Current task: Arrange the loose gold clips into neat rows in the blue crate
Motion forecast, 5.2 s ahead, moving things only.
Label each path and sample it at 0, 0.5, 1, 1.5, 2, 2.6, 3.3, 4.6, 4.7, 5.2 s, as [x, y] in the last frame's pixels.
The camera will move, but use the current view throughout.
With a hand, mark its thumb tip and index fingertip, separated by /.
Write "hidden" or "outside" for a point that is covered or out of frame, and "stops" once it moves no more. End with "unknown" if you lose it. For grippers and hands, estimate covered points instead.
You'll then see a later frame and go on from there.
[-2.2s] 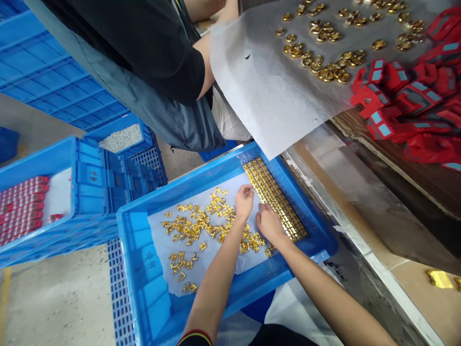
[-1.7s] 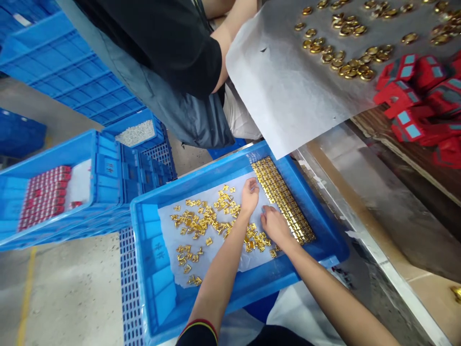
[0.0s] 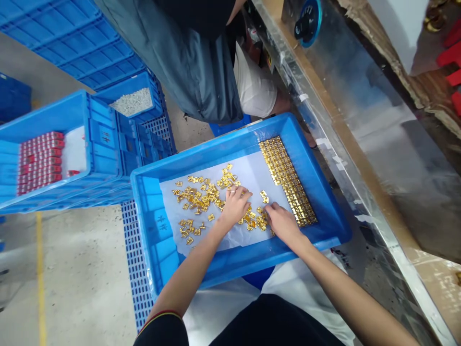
small gold clip: [264, 194] [264, 194] [264, 194] [264, 194] [266, 191] [266, 192] [266, 194] [273, 193] [275, 194] [279, 194]
small gold clip: [266, 200] [266, 200] [266, 200] [266, 200] [267, 198] [268, 201] [268, 199] [277, 199] stops
small gold clip: hidden hidden hidden hidden hidden hidden [272, 203] [281, 207] [283, 207] [286, 209]
left hand: [248, 201]/[253, 196] [257, 205]/[256, 204] [258, 188]/[257, 190] [257, 192]/[261, 186] [263, 191]/[268, 187] [266, 195]/[273, 197] [260, 195]/[270, 191] [267, 191]/[269, 188] [269, 192]/[271, 189] [263, 195]/[270, 197]
right hand: [270, 214]/[264, 211] [277, 208]/[271, 206] [275, 206]/[270, 203] [271, 206]/[271, 200] [270, 202]/[272, 195] [270, 205]/[274, 199] [272, 206]/[275, 200] [271, 225]/[275, 218] stops

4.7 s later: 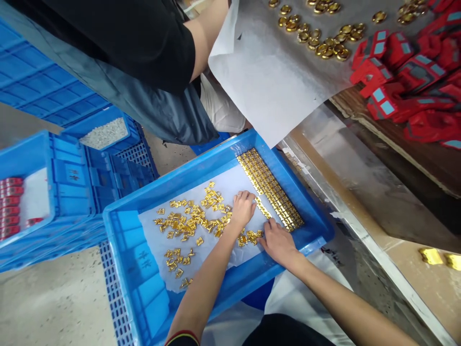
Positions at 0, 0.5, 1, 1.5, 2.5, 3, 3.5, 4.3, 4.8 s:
left hand: [254, 203]/[255, 199] [248, 208]/[255, 208] [256, 209]/[264, 205] [259, 213]/[266, 213] [252, 204]/[259, 204] [247, 195]/[253, 191] [231, 218]/[232, 208] [256, 221]/[258, 225] [258, 223]/[263, 219]
right hand: [260, 237]/[264, 228] [263, 238]/[266, 229] [263, 236]/[266, 221] [265, 234]/[270, 224] [267, 231]/[269, 225] [265, 231]/[267, 230] [258, 234]/[251, 230] [279, 228]/[276, 227] [285, 238]/[287, 244]

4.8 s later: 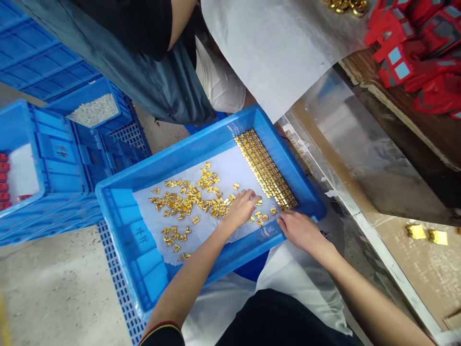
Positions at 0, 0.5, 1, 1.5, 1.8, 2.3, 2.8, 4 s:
small gold clip: [273, 211] [272, 209] [274, 206] [272, 201] [274, 201] [275, 202] [275, 202] [276, 206]
small gold clip: [259, 202] [259, 205] [263, 206] [268, 203] [271, 203] stops
left hand: [254, 204]/[259, 200] [260, 211]/[257, 205] [261, 210]/[259, 207] [266, 206]/[264, 205] [267, 205]/[267, 204] [266, 207]/[266, 207] [260, 206]/[262, 205] [260, 209]/[258, 205]
right hand: [279, 217]/[281, 223] [277, 219]/[273, 223] [272, 217]/[273, 220] [267, 217]/[269, 214] [268, 216]/[271, 214] [268, 215]/[271, 212] [268, 214]/[272, 212] [309, 257]/[299, 254]

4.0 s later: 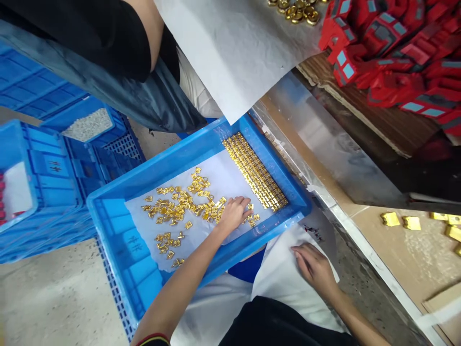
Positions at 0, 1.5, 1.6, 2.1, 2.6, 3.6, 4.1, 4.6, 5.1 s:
small gold clip: hidden hidden hidden hidden [202, 170] [213, 166] stops
left hand: [250, 210]/[249, 207] [268, 212]/[266, 213] [265, 213]/[263, 214] [191, 175]/[190, 170] [192, 174]/[196, 171] [202, 178]/[203, 175] [193, 181]/[204, 174] [193, 181]/[199, 183] [194, 174]/[198, 174]
right hand: [297, 253]/[288, 252] [295, 247]/[285, 245] [295, 248]/[286, 245] [235, 215]/[228, 217] [200, 167]/[197, 170] [211, 184]/[208, 181] [206, 181]/[206, 184] [207, 182]/[200, 181] [212, 185]/[215, 183]

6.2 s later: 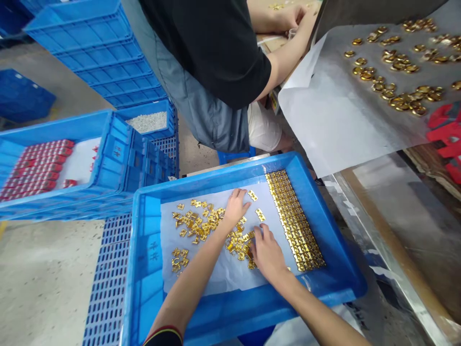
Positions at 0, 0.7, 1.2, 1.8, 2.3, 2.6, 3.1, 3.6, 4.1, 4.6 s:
small gold clip: [251, 193] [254, 202] [258, 188] [262, 178] [264, 177] [262, 178] [262, 178] [262, 178] hidden hidden
small gold clip: [254, 198] [258, 207] [261, 194] [265, 183] [265, 183] [265, 183] hidden hidden hidden hidden
small gold clip: [259, 213] [262, 212] [265, 201] [268, 189] [268, 191] [267, 191] hidden hidden hidden hidden
small gold clip: hidden hidden hidden hidden hidden hidden [247, 213] [267, 200] stops
left hand: [247, 202]/[247, 191] [253, 205]/[258, 199] [257, 192]/[262, 184] [257, 186]/[258, 179] [259, 184]/[261, 178] [250, 189]/[253, 185] [247, 216]/[248, 213] [264, 203]/[268, 199] stops
right hand: [258, 241]/[254, 227] [256, 231]/[252, 216] [250, 221]/[254, 203] [248, 209]/[255, 194] [251, 209]/[256, 197] [256, 223]/[252, 220] [262, 218]/[255, 216] [263, 230]/[258, 218] [267, 225]/[264, 210] [267, 215]/[264, 203]

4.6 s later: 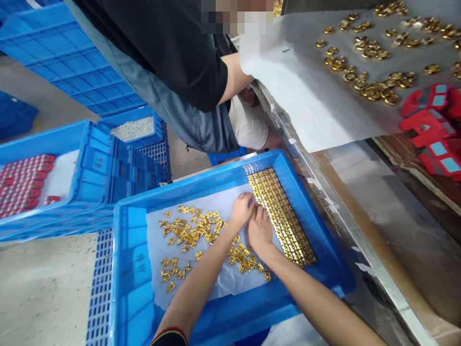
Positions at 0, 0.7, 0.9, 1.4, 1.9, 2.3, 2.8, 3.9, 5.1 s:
small gold clip: hidden hidden hidden hidden [242, 218] [242, 221] [243, 225] [262, 213] hidden
small gold clip: hidden hidden hidden hidden hidden [256, 233] [254, 228] [265, 219] hidden
left hand: [252, 202]/[256, 200] [249, 198]/[254, 196] [249, 196]/[254, 194] [222, 230]/[225, 225] [239, 219]/[241, 220] [239, 224]/[241, 222] [243, 230]/[242, 224] [256, 215]/[261, 212] [238, 222]/[240, 222]
right hand: [256, 217]/[253, 205] [251, 224]/[252, 211] [250, 226]/[251, 217] [234, 235]/[230, 230] [258, 223]/[254, 222] [259, 243]/[256, 238] [255, 230]/[257, 227] [253, 237]/[260, 222] [260, 236]/[254, 234]

